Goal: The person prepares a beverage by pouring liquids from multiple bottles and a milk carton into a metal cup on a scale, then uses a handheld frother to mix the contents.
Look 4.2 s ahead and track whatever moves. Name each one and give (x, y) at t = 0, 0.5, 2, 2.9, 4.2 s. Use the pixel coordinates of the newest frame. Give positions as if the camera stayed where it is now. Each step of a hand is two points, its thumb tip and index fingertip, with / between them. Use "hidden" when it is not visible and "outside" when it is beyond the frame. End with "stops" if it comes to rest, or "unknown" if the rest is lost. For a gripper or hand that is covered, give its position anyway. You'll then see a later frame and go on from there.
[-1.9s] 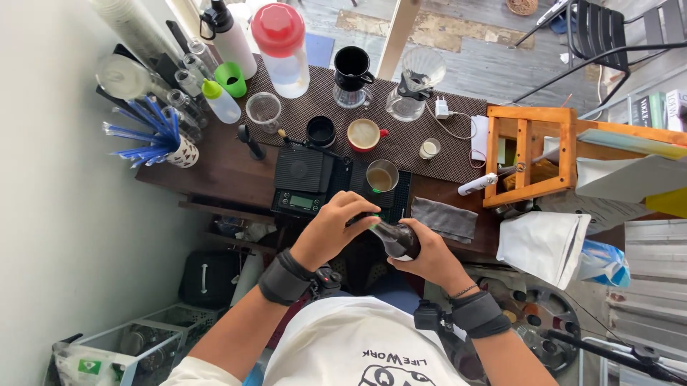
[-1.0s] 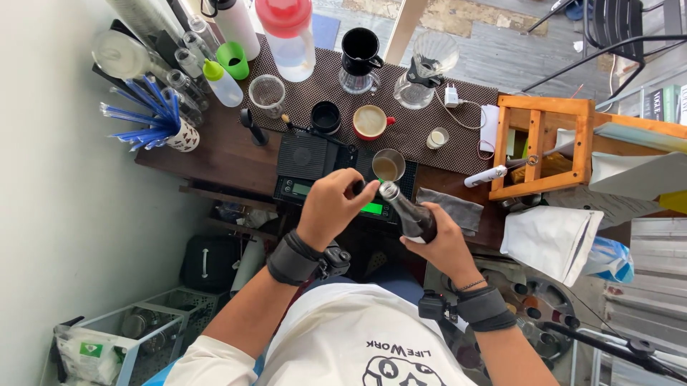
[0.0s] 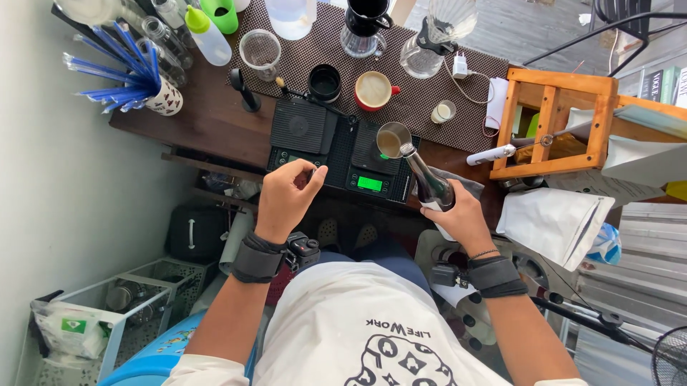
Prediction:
dark glass syrup bottle: (433, 187) (432, 184) (431, 182) (433, 222) outside
small black bottle cap: (305, 177) (310, 175) (311, 169) (407, 189) outside
left hand: (323, 169)/(315, 176) (326, 170)/(318, 176) (325, 167)/(321, 164) (411, 204)/(415, 180) outside
right hand: (423, 210)/(441, 180) (424, 210)/(442, 176) (421, 208)/(441, 175) (415, 241)/(432, 204) outside

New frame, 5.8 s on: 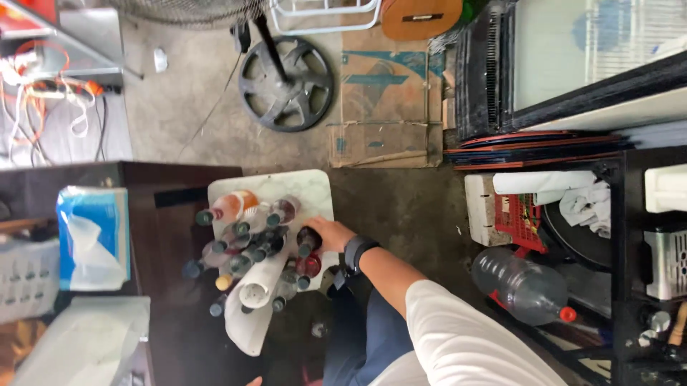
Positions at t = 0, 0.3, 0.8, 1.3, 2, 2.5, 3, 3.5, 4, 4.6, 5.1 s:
black-framed glass fridge door: (596, 59) (596, 59) (596, 59) (596, 59) (596, 59) outside outside (560, 103) (616, 43) (598, 19) (611, 1)
right hand: (316, 252)/(302, 224) (331, 243)/(315, 223) (478, 231)/(478, 229) (552, 228)/(551, 232) (521, 233)/(534, 233) (489, 236)/(497, 239) (585, 168)/(613, 177) outside outside outside outside

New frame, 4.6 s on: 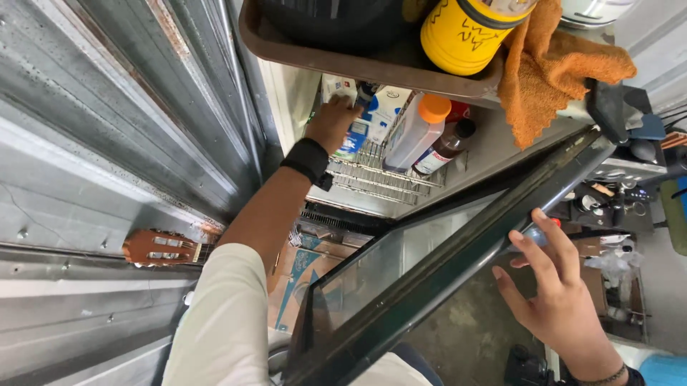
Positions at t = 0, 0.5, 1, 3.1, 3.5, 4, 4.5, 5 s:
black-framed glass fridge door: (429, 268) (430, 270) (433, 264) (509, 187) (627, 263) hidden hidden hidden
blue Diamond milk carton: (352, 135) (325, 109) (325, 109) hidden hidden hidden hidden hidden
white milk carton with blue marks: (386, 110) (386, 110) hidden (499, 257) outside outside outside outside
left hand: (343, 129)/(360, 106) (365, 124)/(364, 83) (406, 118)/(391, 92) (441, 261)/(448, 219) outside outside outside outside
right hand: (499, 275)/(512, 234) (499, 281)/(517, 240) (498, 284)/(518, 242) (477, 305)/(500, 238) (646, 361)/outside outside outside outside

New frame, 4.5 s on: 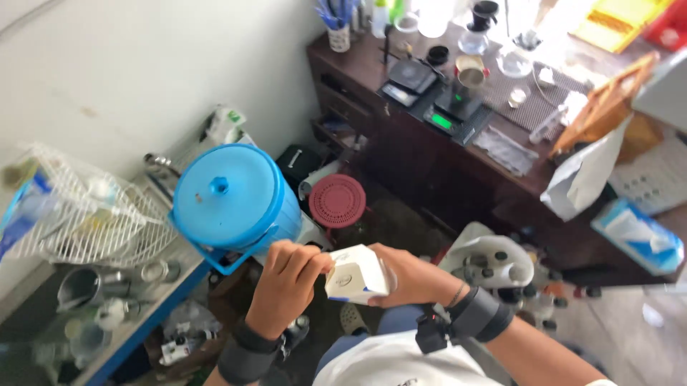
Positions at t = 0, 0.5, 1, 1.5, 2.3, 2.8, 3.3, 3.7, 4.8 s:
white milk carton with blue marks: (356, 274) (402, 207) (461, 138) (487, 112) (492, 57) (491, 66) (495, 80) (502, 80) (502, 81)
left hand: (316, 268)/(326, 261) (366, 180)/(369, 178) (433, 76)/(417, 71) (420, 31)/(422, 42) (476, 41)/(506, 7) (479, 47)/(500, 29) (470, 42)/(486, 24) (451, 53)/(455, 44) (415, 54)/(418, 49)
right hand: (372, 305)/(360, 256) (401, 235)/(405, 192) (450, 160)/(463, 128) (472, 130)/(496, 99) (474, 107)/(496, 73) (474, 114)/(495, 80) (487, 104)/(512, 64) (495, 105)/(527, 65) (505, 100)/(507, 72)

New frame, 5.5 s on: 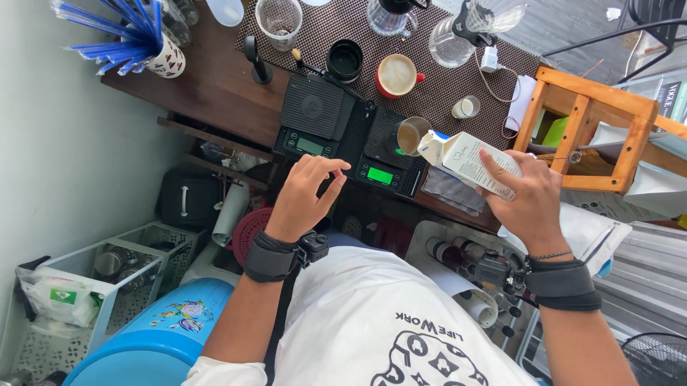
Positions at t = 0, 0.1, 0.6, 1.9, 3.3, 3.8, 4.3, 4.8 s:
white milk carton with blue marks: (470, 163) (470, 163) (469, 160) (470, 157) (470, 149) (469, 162) (470, 171) (456, 179)
left hand: (343, 178)/(346, 166) (342, 177)/(345, 164) (336, 175)/(339, 163) (329, 178)/(331, 166) (329, 174)/(332, 162) (327, 176)/(331, 163) (340, 181)/(345, 169) (349, 182)/(353, 171)
right hand: (479, 193)/(479, 156) (480, 193)/(479, 156) (480, 189)/(477, 153) (483, 187)/(476, 149) (487, 180)/(473, 143) (478, 192)/(478, 152) (471, 200)/(486, 157) (453, 203)/(488, 159)

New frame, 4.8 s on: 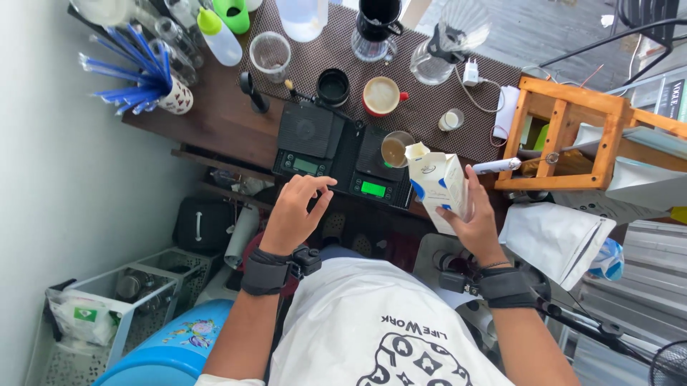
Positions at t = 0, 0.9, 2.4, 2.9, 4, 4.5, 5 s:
white milk carton with blue marks: (439, 188) (469, 252) outside outside outside outside outside
left hand: (330, 194)/(333, 184) (465, 243)/(487, 221) outside outside outside outside outside
right hand: (439, 211)/(466, 167) (441, 270)/(467, 248) outside outside outside outside outside

